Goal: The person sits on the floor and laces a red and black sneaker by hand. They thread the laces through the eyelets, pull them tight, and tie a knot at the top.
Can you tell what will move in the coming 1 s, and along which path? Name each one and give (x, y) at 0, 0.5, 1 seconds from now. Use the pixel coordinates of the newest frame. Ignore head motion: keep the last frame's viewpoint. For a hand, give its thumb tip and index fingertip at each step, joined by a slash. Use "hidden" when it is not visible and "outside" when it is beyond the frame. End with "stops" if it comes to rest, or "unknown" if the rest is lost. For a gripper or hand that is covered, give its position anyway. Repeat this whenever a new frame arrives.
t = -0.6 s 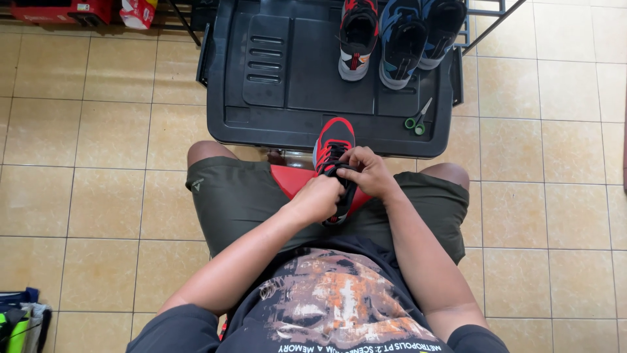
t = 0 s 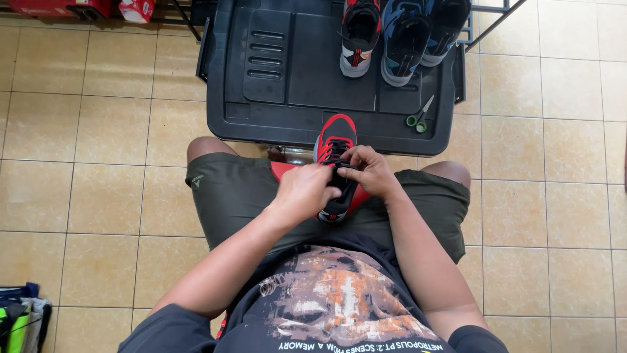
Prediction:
left hand: (337, 193)/(326, 182) (337, 204)/(330, 205) (345, 204)/(340, 197)

